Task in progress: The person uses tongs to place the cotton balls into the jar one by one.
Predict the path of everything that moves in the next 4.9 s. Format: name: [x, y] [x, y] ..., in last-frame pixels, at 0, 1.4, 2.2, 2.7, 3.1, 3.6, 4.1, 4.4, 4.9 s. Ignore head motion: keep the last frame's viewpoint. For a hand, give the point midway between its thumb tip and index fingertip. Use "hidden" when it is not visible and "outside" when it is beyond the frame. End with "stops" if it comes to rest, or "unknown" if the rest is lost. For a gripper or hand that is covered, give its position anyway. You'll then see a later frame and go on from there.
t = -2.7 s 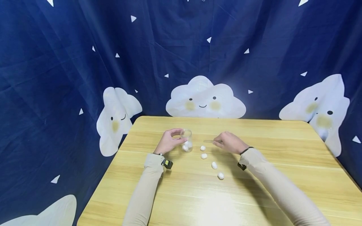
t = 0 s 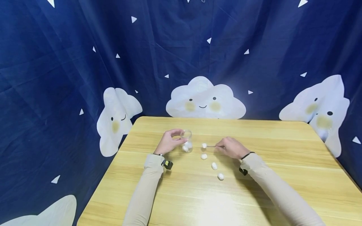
metal tweezers: [215, 146] [214, 135] [212, 133] [209, 131] [207, 130] [204, 131] [202, 131] stops
white cotton ball: [204, 146] [203, 135] [201, 131] [198, 130] [196, 129] [193, 129] [190, 130] stops
right hand: [216, 152] [217, 141] [213, 137] [211, 136] [209, 135] [205, 135] [202, 135] stops

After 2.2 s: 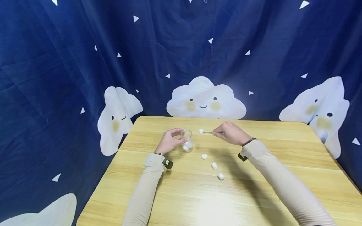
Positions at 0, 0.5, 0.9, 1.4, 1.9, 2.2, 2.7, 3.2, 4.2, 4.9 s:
metal tweezers: [213, 132] [210, 131] [208, 130] [205, 131] [202, 131] [201, 131] [201, 131] [200, 131] [203, 131] [210, 135]
white cotton ball: [201, 131] [199, 129] [197, 129] [194, 129] [191, 130] [190, 131] [189, 131] [188, 144] hidden hidden
right hand: [214, 137] [212, 136] [209, 135] [206, 135] [203, 135] [202, 135] [202, 136] [201, 135] [206, 136] [214, 140]

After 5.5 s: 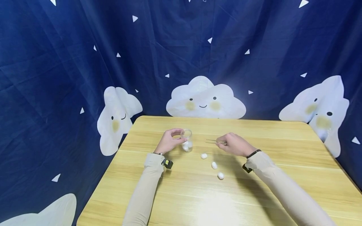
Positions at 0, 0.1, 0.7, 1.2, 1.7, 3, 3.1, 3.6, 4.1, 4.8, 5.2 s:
metal tweezers: [216, 142] [216, 143] [218, 146] [219, 148] [219, 149] [217, 152] [217, 153] [216, 154] stops
right hand: [221, 146] [221, 147] [222, 151] [220, 155] [218, 152] [220, 158] [220, 158] [218, 161] [215, 162] stops

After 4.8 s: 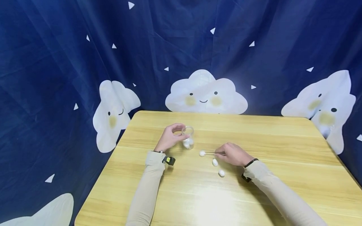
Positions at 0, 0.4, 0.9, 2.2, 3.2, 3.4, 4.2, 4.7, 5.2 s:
metal tweezers: [215, 153] [214, 153] [216, 150] [217, 141] [215, 131] [214, 130] [206, 126] [203, 128] [202, 129]
white cotton ball: [203, 153] [201, 153] [202, 150] [204, 141] [201, 131] [200, 129] [192, 126] [190, 128] [189, 129]
right hand: [216, 159] [214, 158] [215, 155] [217, 144] [214, 135] [214, 134] [206, 131] [203, 132] [202, 133]

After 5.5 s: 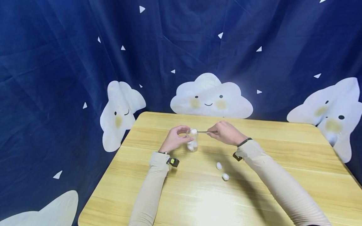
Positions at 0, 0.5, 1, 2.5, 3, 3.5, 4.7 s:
metal tweezers: [207, 132] [207, 132] [207, 132] [233, 155] [239, 167] [240, 177] [241, 179]
white cotton ball: [194, 131] [194, 132] [194, 140] hidden hidden hidden hidden
right hand: [207, 136] [208, 137] [210, 137] [231, 159] [238, 172] [238, 181] [239, 184]

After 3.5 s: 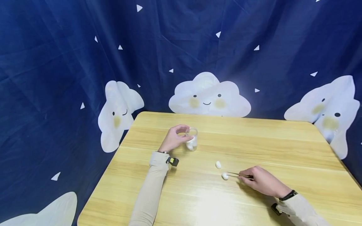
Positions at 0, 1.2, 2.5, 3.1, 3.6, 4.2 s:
metal tweezers: [239, 175] [240, 177] [240, 164] [237, 156] [236, 150] [232, 144]
white cotton ball: [225, 176] [225, 176] [225, 162] [224, 155] [222, 149] [217, 143]
right hand: [238, 179] [238, 183] [238, 167] [236, 160] [235, 154] [230, 147]

